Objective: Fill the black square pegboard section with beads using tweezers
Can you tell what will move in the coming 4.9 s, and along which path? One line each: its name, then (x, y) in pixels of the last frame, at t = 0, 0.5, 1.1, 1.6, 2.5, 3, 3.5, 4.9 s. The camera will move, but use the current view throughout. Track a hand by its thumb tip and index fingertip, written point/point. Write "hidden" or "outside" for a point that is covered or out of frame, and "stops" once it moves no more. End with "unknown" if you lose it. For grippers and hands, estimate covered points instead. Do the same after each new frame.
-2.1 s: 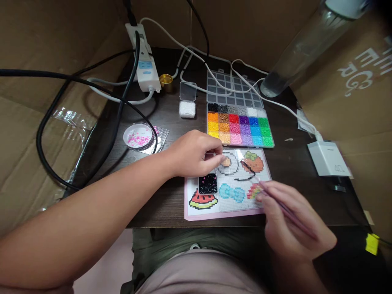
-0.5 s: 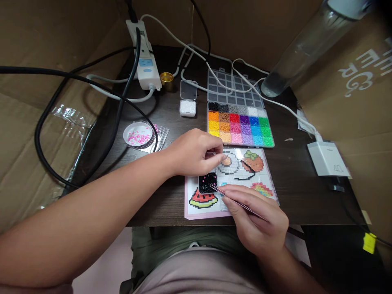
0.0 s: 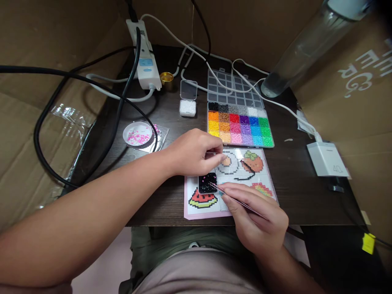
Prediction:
pink tweezers: (240, 202) (240, 204) (243, 206) (280, 193) (268, 190) (269, 190) (267, 190) (244, 210)
right hand: (226, 198)/(222, 194) (228, 199)/(222, 198) (230, 200)/(224, 199) (260, 185)/(262, 182) (252, 184)/(253, 180) (252, 183)/(251, 181) (252, 184)/(250, 182) (233, 206)/(230, 201)

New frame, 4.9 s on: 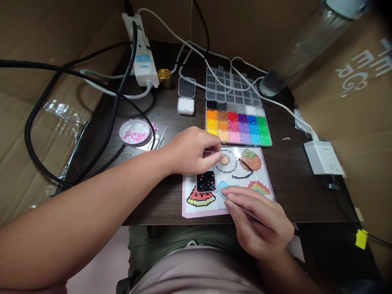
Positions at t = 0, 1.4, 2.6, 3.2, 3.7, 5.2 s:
pink tweezers: (241, 207) (249, 207) (264, 191) (242, 210) (241, 207) (263, 190)
right hand: (231, 204)/(227, 199) (237, 200)/(235, 197) (248, 185)/(247, 182) (232, 205)/(227, 203) (230, 203)/(226, 202) (247, 185)/(246, 182)

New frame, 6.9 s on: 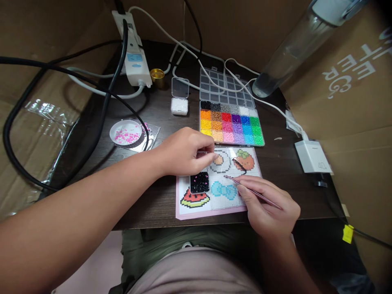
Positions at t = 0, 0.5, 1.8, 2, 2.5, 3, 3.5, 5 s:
pink tweezers: (254, 192) (254, 192) (253, 190) (253, 190) (256, 191) (270, 191) (285, 196) (274, 188)
right hand: (240, 187)/(238, 185) (240, 187)/(239, 185) (239, 184)/(237, 182) (239, 185)/(236, 183) (241, 186)/(240, 183) (251, 183)/(254, 179) (273, 186)/(276, 180) (260, 180)/(264, 174)

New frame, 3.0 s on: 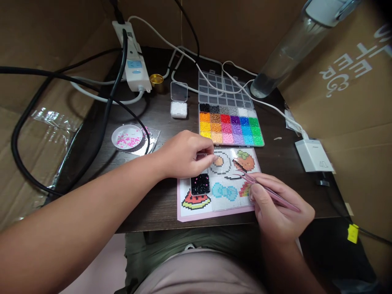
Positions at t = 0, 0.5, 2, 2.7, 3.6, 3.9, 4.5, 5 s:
pink tweezers: (269, 191) (285, 196) (274, 188) (237, 204) (233, 202) stops
right hand: (251, 184)/(254, 179) (272, 186)/(276, 180) (259, 181)/(263, 174) (226, 200)/(223, 196) (223, 199)/(217, 197) stops

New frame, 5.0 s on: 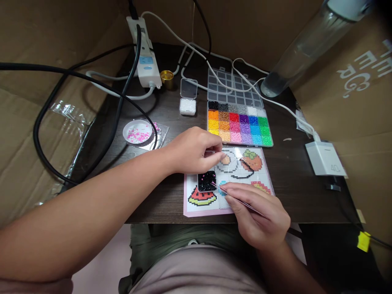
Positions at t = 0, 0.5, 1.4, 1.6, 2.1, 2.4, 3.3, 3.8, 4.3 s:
pink tweezers: (240, 200) (240, 202) (241, 200) (243, 201) (283, 205) (271, 184) (262, 185) (262, 186) (269, 188)
right hand: (230, 198)/(224, 195) (230, 200)/(224, 197) (230, 197)/(224, 193) (231, 198)/(226, 194) (258, 194)/(259, 191) (256, 177)/(256, 173) (249, 181)/(247, 180) (248, 182)/(245, 181) (253, 183)/(253, 180)

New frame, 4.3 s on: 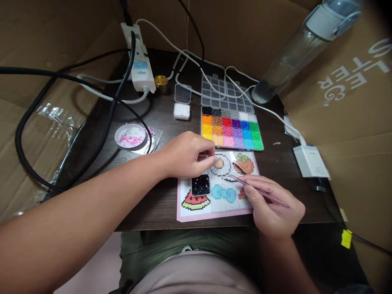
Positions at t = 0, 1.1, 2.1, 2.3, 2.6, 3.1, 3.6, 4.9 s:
pink tweezers: (260, 191) (233, 206) (262, 196) (259, 188) (255, 188) (253, 188) (254, 189) (276, 144)
right hand: (245, 186)/(245, 184) (222, 202)/(216, 203) (244, 193)/(244, 191) (247, 183)/(245, 181) (243, 184)/(241, 182) (241, 185)/(239, 184) (243, 185)/(240, 183) (280, 140)/(267, 140)

